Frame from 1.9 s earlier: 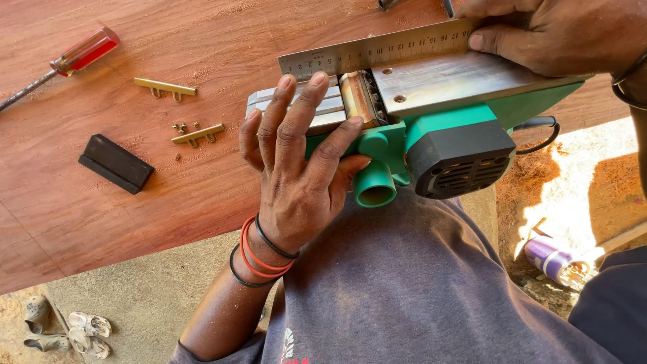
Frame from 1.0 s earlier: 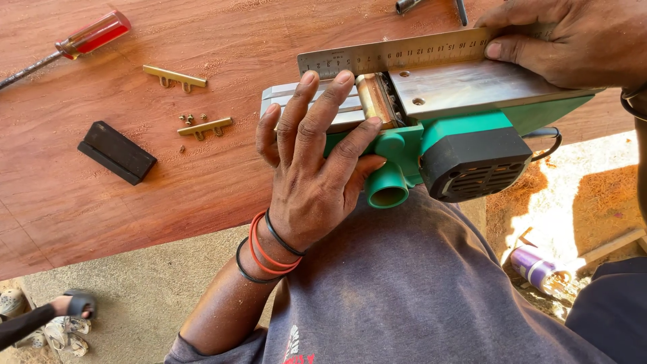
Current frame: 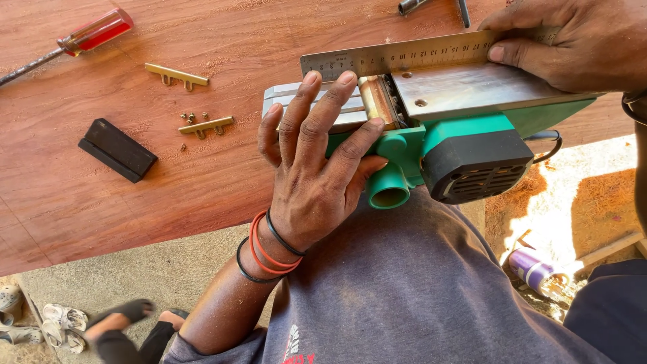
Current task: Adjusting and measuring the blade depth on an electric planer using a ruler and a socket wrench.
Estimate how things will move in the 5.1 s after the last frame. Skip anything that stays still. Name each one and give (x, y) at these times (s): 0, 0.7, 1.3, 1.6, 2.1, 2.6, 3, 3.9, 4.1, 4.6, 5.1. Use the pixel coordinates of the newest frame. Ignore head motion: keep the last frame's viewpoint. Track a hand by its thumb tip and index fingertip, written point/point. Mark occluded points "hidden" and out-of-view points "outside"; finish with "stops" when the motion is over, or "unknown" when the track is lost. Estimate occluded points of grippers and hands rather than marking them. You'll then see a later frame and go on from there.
green electric planer: (437, 130) (439, 131) (444, 130) (445, 124) (449, 118) (449, 117) (445, 115) (438, 112) (437, 113) (434, 100) (449, 101)
steel try square ruler: (455, 49) (456, 49) (456, 48) (460, 36) outside outside stops
T-handle socket wrench: (418, 2) (418, 2) (418, 2) (418, 2) (418, 2) (450, 14) (464, 5) (415, 91) (415, 94) (449, 24) (448, 19)
left hand: (382, 155)/(379, 122) (383, 155)/(380, 122) (389, 155)/(383, 121) (391, 156)/(380, 117) (391, 167)/(371, 133) (392, 179)/(391, 116) (391, 176)/(398, 140) (381, 164)/(389, 147) (381, 164)/(388, 146) (393, 180)/(371, 117) (391, 146)/(356, 99)
right hand: (494, 53)/(481, 43) (492, 55)/(479, 46) (494, 52)/(479, 36) (503, 44)/(495, 28) outside (456, 1)/outside (481, 4)/outside (408, 71)/(422, 72) (419, 78)/(410, 80) (452, 12)/(456, 12) outside

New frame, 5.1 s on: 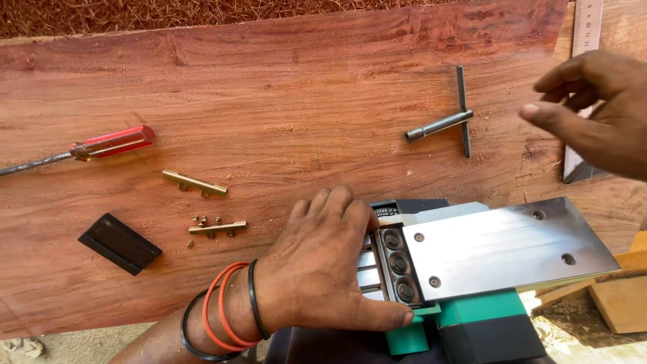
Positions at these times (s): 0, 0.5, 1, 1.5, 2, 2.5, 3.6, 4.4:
green electric planer: (450, 275) (459, 260) stops
left hand: (396, 320)/(363, 231) (407, 300)/(363, 225) stops
right hand: (526, 118)/(544, 94) (540, 107)/(557, 81) (527, 112)/(544, 86) (528, 115)/(542, 91) (524, 117)/(537, 93) (521, 115)/(532, 97) (524, 119)/(535, 98) (517, 119)/(527, 101)

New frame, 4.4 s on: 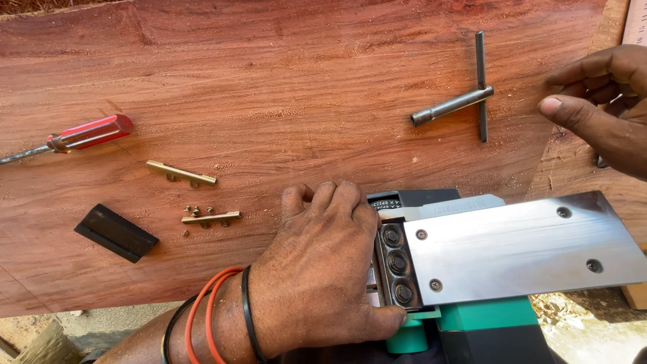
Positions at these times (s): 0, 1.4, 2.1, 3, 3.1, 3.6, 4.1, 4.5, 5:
green electric planer: (457, 276) (459, 290) (449, 297) (448, 294) (448, 294) (445, 292) (446, 292) (448, 293) (456, 289)
T-handle socket wrench: (466, 100) (453, 130) (429, 281) (419, 275) (418, 276) (417, 292) (423, 301) (445, 264) (493, 103)
left hand: (392, 319)/(358, 235) (369, 348)/(394, 263) (368, 343)/(392, 266) (372, 339)/(391, 264) (371, 339)/(389, 265) (370, 339)/(389, 262) (368, 341)/(388, 262) (370, 342)/(389, 262) (393, 337)/(361, 220)
right hand: (546, 106)/(561, 82) (473, 122)/(486, 93) (419, 273)/(429, 237) (413, 293)/(438, 275) (412, 300)/(433, 279) (421, 316)/(433, 289) (444, 322)/(422, 293) (450, 282)/(451, 265) (494, 102)/(532, 72)

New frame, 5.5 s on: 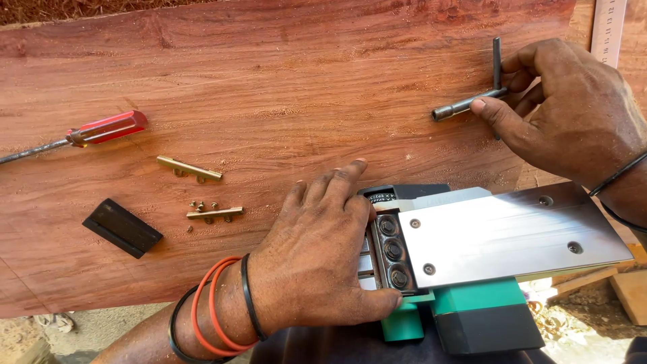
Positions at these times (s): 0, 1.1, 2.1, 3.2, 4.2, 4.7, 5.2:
right hand: (480, 111)/(517, 71) (481, 108)/(516, 68) (480, 106)/(516, 65) (480, 107)/(516, 66) (409, 292)/(412, 274) (407, 294)/(420, 277) (398, 230)/(398, 205)

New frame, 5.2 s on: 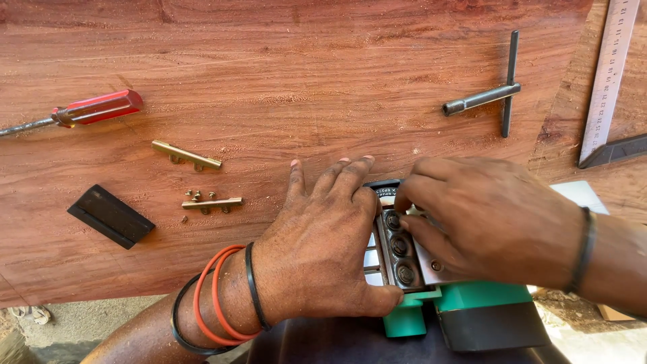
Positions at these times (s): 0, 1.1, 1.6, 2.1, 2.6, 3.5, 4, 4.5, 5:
green electric planer: (453, 263) (452, 264) (452, 264) (454, 263) (474, 268) (466, 292) (443, 298) (441, 307) (441, 305)
steel try square ruler: (609, 71) (609, 71) (609, 71) (609, 71) (609, 71) (617, 61) (448, 130) stops
left hand: (389, 297)/(360, 204) (388, 296)/(362, 201) (388, 296)/(361, 202) (389, 294)/(366, 206) (411, 329)/(408, 279) (403, 312)/(382, 296) (397, 314)/(385, 295) (393, 313)/(383, 295) (392, 311)/(385, 298)
right hand: (408, 228)/(409, 203) (395, 228)/(406, 213) (402, 227)/(400, 204) (411, 289)/(414, 272) (607, 91)/outside outside (502, 171)/(498, 140) (500, 172)/(495, 143) (498, 168)/(494, 138)

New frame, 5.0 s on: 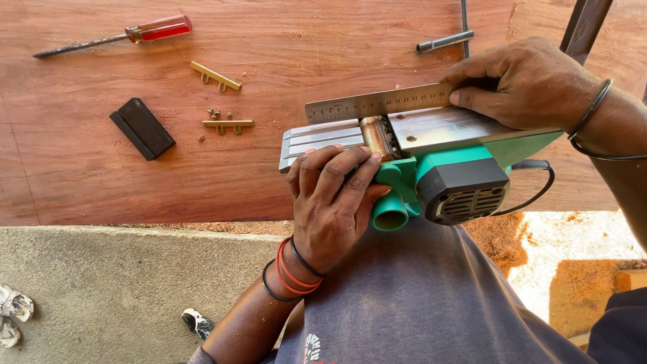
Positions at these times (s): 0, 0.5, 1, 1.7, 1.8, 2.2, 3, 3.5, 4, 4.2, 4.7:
left hand: (385, 190)/(378, 156) (385, 187)/(378, 154) (386, 186)/(379, 153) (388, 186)/(379, 155) (388, 186)/(379, 155) (386, 186)/(377, 155) (385, 187)/(377, 153) (385, 186)/(377, 152) (384, 188)/(372, 156) (392, 192)/(355, 121) (382, 187)/(348, 78)

